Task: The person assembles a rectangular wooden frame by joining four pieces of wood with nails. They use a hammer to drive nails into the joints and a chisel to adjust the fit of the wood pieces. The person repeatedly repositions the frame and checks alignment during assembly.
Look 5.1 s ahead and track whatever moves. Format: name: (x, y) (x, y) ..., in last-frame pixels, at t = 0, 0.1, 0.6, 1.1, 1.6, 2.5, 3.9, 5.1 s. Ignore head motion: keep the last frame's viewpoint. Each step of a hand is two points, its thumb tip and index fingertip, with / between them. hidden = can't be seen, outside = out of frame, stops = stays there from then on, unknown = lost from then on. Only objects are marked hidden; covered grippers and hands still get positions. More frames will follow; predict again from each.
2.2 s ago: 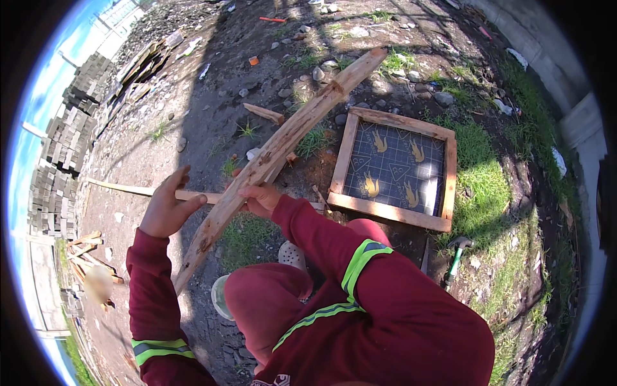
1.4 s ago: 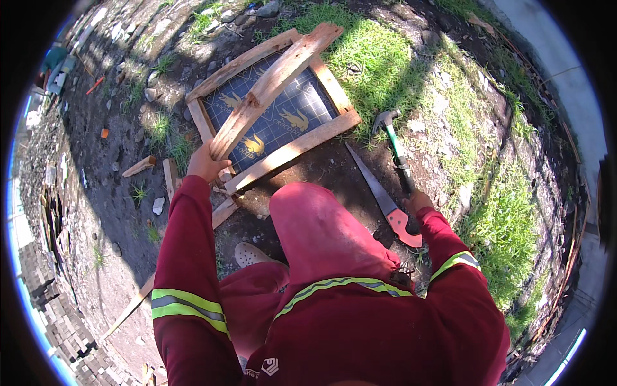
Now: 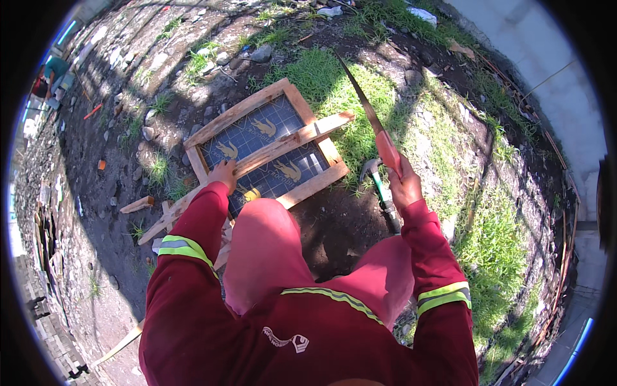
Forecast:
long wooden plank: (253, 161) (248, 159) (245, 163) (248, 161) (247, 162) (313, 116) (246, 160) (247, 159)
hand saw with red handle: (374, 121) (363, 131) (356, 148) (344, 147) (339, 135) (342, 145) (357, 178) (336, 129)
left hand: (232, 180)/(232, 165) (235, 172)/(233, 154) (324, 137)/(317, 122) (324, 137)/(316, 127) (325, 141)/(320, 128) (307, 127)/(301, 112) (321, 140)/(318, 133) (323, 141)/(318, 133)
right hand: (389, 171)/(394, 155) (376, 178)/(382, 163) (368, 194)/(375, 176) (359, 186)/(364, 174) (354, 169)/(360, 160) (335, 146)/(338, 151) (378, 218)/(382, 208) (353, 167)/(358, 164)

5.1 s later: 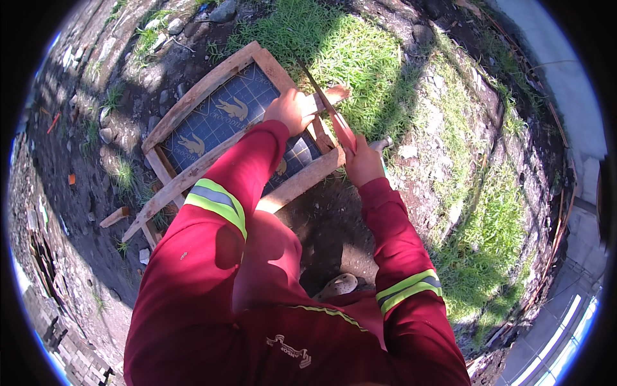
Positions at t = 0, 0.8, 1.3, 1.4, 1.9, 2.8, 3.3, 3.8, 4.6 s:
hand saw with red handle: (330, 108) (331, 111) (328, 105) (334, 115) (344, 132) (337, 120) (349, 136) (338, 131) (361, 173)
left hand: (311, 117)/(304, 106) (310, 113)/(307, 102) (311, 113)/(305, 102) (310, 113)/(305, 101) (309, 112)/(305, 101) (309, 111)/(297, 95) (309, 107)/(296, 94) (316, 124)/(305, 102) (314, 124)/(305, 104)
right hand: (352, 155)/(360, 151) (354, 157)/(362, 152) (353, 148)/(359, 144) (359, 161)/(365, 157) (368, 180)/(375, 173) (363, 168)/(370, 162) (374, 182)/(380, 174) (356, 176)/(364, 171) (375, 207)/(381, 202)

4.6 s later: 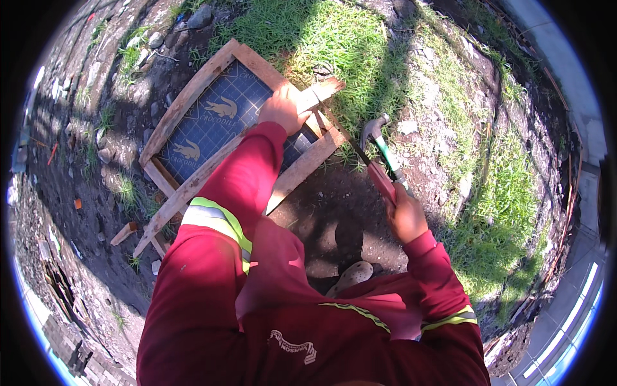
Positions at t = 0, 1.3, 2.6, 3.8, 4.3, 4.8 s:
long wooden plank: (218, 159) (219, 156) (221, 150) (277, 68) (302, 88) (173, 200)
hand saw with red handle: (361, 154) (365, 164) (355, 143) (367, 159) (384, 157) (357, 142)
left hand: (306, 112)/(294, 93) (305, 111)/(293, 92) (303, 109)/(290, 90) (279, 87)/(266, 71) (301, 106)/(289, 87) (301, 107)/(290, 91)
right hand: (381, 188)/(386, 182) (389, 204)/(393, 193) (373, 174)/(379, 167) (375, 191)/(374, 183) (403, 215)/(409, 203) (383, 184)/(388, 176)

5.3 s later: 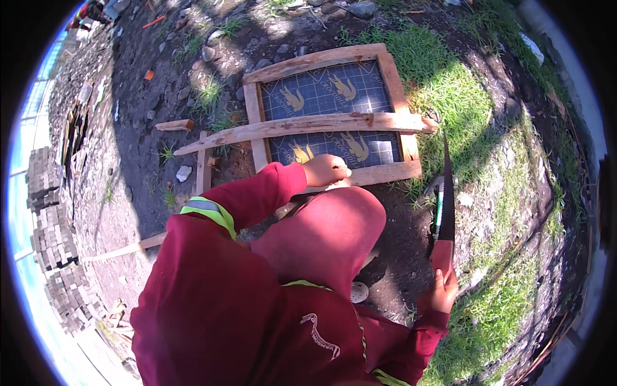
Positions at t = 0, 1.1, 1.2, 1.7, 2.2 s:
long wooden plank: (299, 125) (289, 123) (286, 124) (280, 118) (281, 118)
hand saw with red handle: (446, 217) (460, 200) (459, 199) (452, 197) (454, 196)
left hand: (346, 172)/(342, 172) (228, 148)/(224, 133) (229, 148)/(224, 133) (231, 141)/(225, 127) (258, 137)/(244, 115)
right hand: (439, 271)/(441, 264) (448, 251)/(448, 248) stops

